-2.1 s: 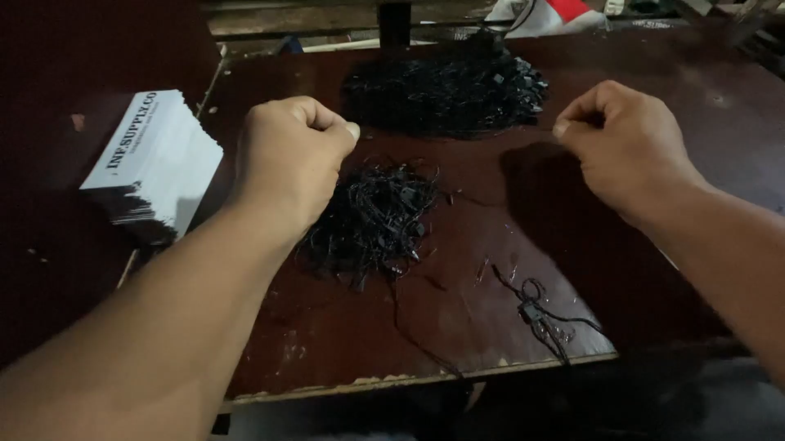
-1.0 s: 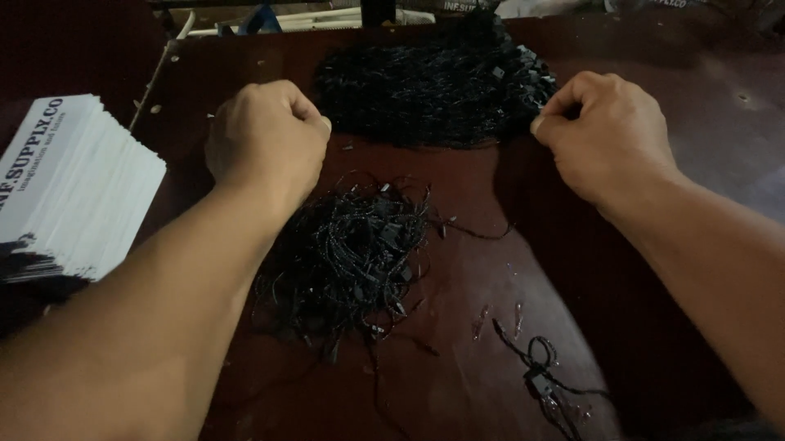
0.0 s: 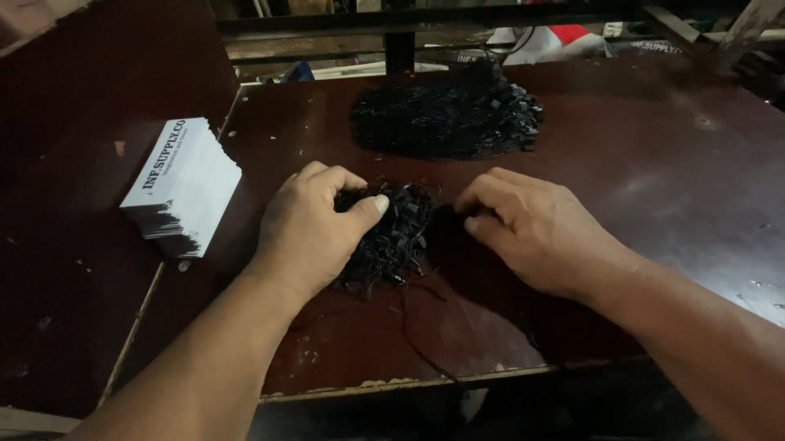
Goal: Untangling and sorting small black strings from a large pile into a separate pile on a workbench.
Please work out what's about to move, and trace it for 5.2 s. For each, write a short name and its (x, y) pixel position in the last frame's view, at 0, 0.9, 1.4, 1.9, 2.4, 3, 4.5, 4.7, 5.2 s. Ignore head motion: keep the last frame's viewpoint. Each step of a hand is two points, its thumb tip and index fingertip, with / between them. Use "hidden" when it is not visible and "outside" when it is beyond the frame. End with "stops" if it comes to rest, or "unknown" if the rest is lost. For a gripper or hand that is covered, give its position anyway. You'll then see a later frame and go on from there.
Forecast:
black tag string: hidden hidden hidden hidden (432, 208) (444, 200) (436, 191) (439, 190) (449, 187)
left hand: (381, 199)/(367, 196) (396, 212)/(381, 191) (379, 194)/(374, 200) (385, 207)/(376, 208) (387, 205)/(381, 199) (363, 199)/(361, 210) (374, 202)/(368, 208) stops
right hand: (472, 221)/(465, 214) (436, 234)/(427, 205) (473, 204)/(470, 198) (445, 228)/(437, 208) (452, 213)/(456, 212) (469, 194)/(482, 202) (461, 192)/(458, 190) (468, 194)/(476, 190) (489, 179)/(470, 168)

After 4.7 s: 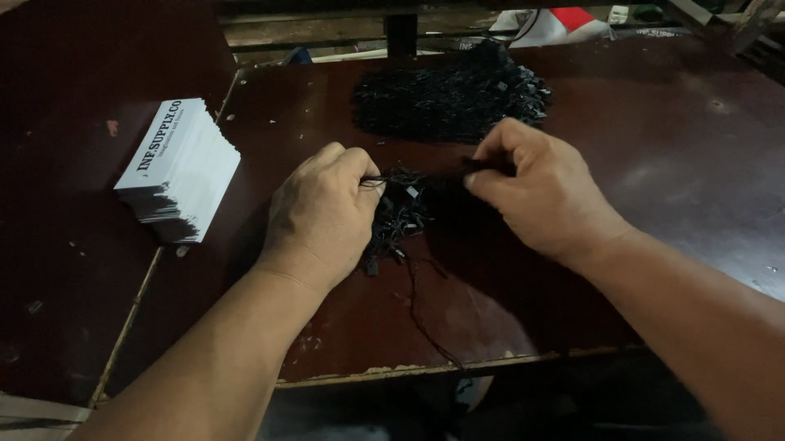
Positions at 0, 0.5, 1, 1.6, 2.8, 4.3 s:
black tag string: (444, 173) (455, 169) (440, 179) (447, 176) (483, 172) (459, 148)
left hand: (375, 183)/(370, 195) (373, 182)/(369, 191) (373, 182)/(367, 192) (365, 185)/(368, 184) (443, 197)/(476, 113) (411, 155)/(393, 159)
right hand: (474, 176)/(482, 173) (496, 160)/(476, 149) (465, 186)/(465, 186) (481, 168)/(496, 172) (495, 176)/(499, 154) (509, 139)/(500, 105)

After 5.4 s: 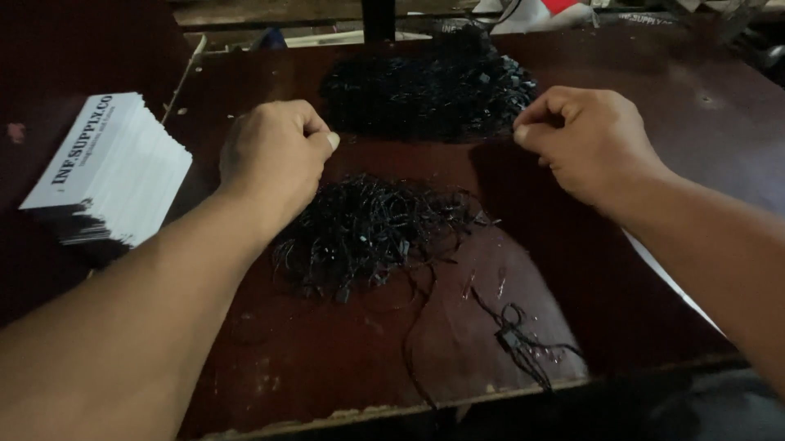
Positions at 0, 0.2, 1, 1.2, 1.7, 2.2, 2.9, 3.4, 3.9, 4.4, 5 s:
black tag string: hidden hidden hidden hidden (442, 188) (473, 174) (451, 187) (457, 137) (479, 117) (454, 133) (429, 133)
left hand: (328, 134)/(327, 156) (328, 124)/(330, 141) (345, 132)/(347, 178) (383, 204)/(369, 189) (365, 193)/(358, 199) (355, 190)/(351, 193) (355, 187)/(351, 194) (433, 158)/(431, 61) (356, 132)/(340, 170) (344, 123)/(337, 152) (320, 130)/(333, 139)
right hand: (523, 130)/(519, 139) (520, 126)/(525, 120) (477, 154)/(473, 146) (436, 212)/(424, 184) (464, 179)/(462, 178) (520, 145)/(538, 168) (475, 173)/(514, 196) (470, 114)/(477, 130) (604, 76)/(604, 87) (565, 127)/(561, 135) (528, 122)/(533, 129)

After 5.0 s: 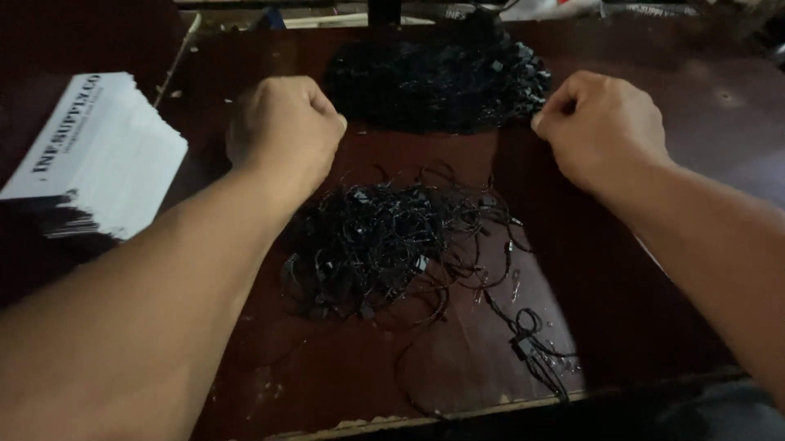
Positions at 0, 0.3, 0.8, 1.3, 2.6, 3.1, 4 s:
tangled pile of black strings: (374, 245) (374, 245) (374, 245) (383, 239) (387, 239) (396, 226) (380, 245)
black tag string: hidden hidden hidden (460, 187) (474, 201) (478, 211) (508, 151)
left hand: (324, 120)/(338, 129) (341, 106)/(341, 117) (348, 124)/(339, 152) (375, 189)/(366, 189) (372, 187)/(363, 188) (369, 188)/(361, 186) (486, 170)/(483, 79)
right hand: (542, 117)/(546, 125) (539, 109)/(544, 117) (517, 136)/(521, 135) (489, 177)/(496, 189) (500, 199)/(520, 211) (505, 213)/(513, 202) (521, 129)/(527, 136)

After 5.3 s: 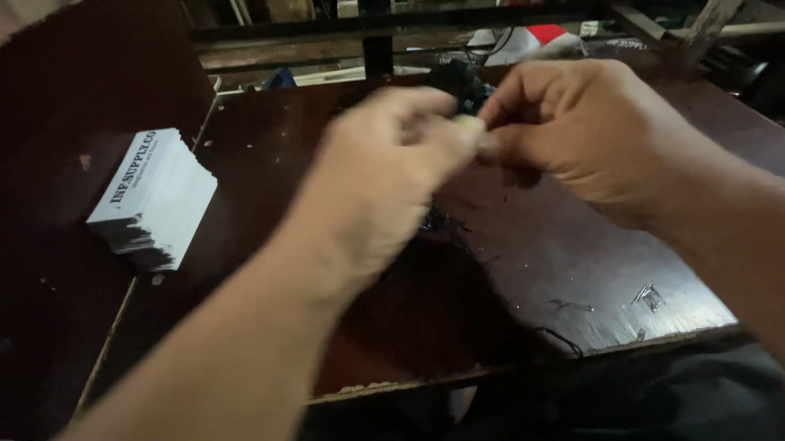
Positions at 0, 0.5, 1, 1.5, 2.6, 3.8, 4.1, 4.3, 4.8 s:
tangled pile of black strings: (423, 233) (423, 233) (423, 233) (423, 233) (364, 247) (362, 246) stops
black tag string: (481, 141) (467, 153) (433, 172) (423, 156) hidden hidden hidden hidden hidden
left hand: (478, 128)/(455, 104) (393, 183)/(396, 198) (336, 175)/(327, 198) (337, 150)/(334, 164) (384, 210)/(363, 190) (342, 212)/(342, 222) (302, 239)/(324, 217) (330, 232)/(330, 229) (318, 218)/(315, 229)
right hand: (473, 143)/(482, 135) (531, 116)/(542, 107) (531, 161)/(535, 168) (517, 149)/(512, 159) (438, 234)/(429, 205) (457, 199)/(459, 208) stops

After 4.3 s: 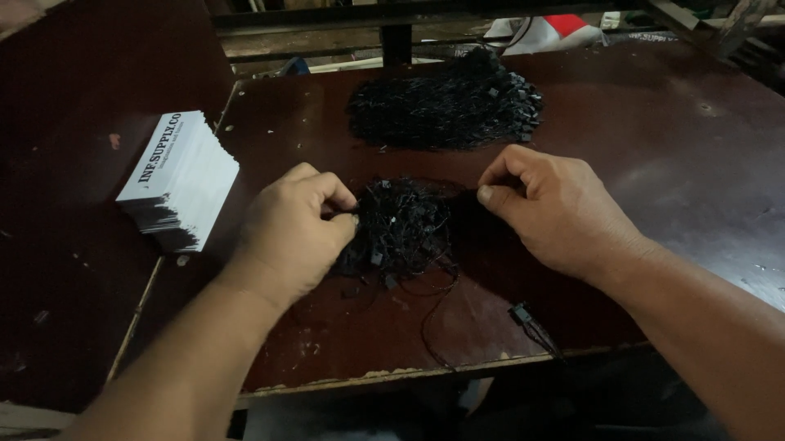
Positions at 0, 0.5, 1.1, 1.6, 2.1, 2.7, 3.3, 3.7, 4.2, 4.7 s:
tangled pile of black strings: (392, 230) (392, 230) (392, 230) (392, 230) (392, 230) (392, 230) (394, 239) (398, 249) stops
black tag string: (456, 192) (458, 190) (457, 191) (412, 177) (399, 187) (435, 148) (570, 94) (602, 133) (515, 136) (513, 127)
left hand: (352, 220)/(352, 218) (341, 206)/(337, 217) (334, 199)/(336, 206) (358, 182)/(377, 167) (396, 188)/(413, 168) (424, 185)/(423, 201) (365, 200)/(377, 186) (294, 221)/(330, 174) (458, 158)/(459, 177) (426, 156)/(438, 167)
right hand: (485, 191)/(483, 198) (486, 191)/(484, 199) (487, 191)/(486, 197) (453, 177)/(446, 165) (404, 190)/(407, 194) (453, 124)/(431, 117) (623, 73)/(614, 66) (631, 113)/(616, 127) (569, 117)/(559, 111) (607, 99)/(594, 101)

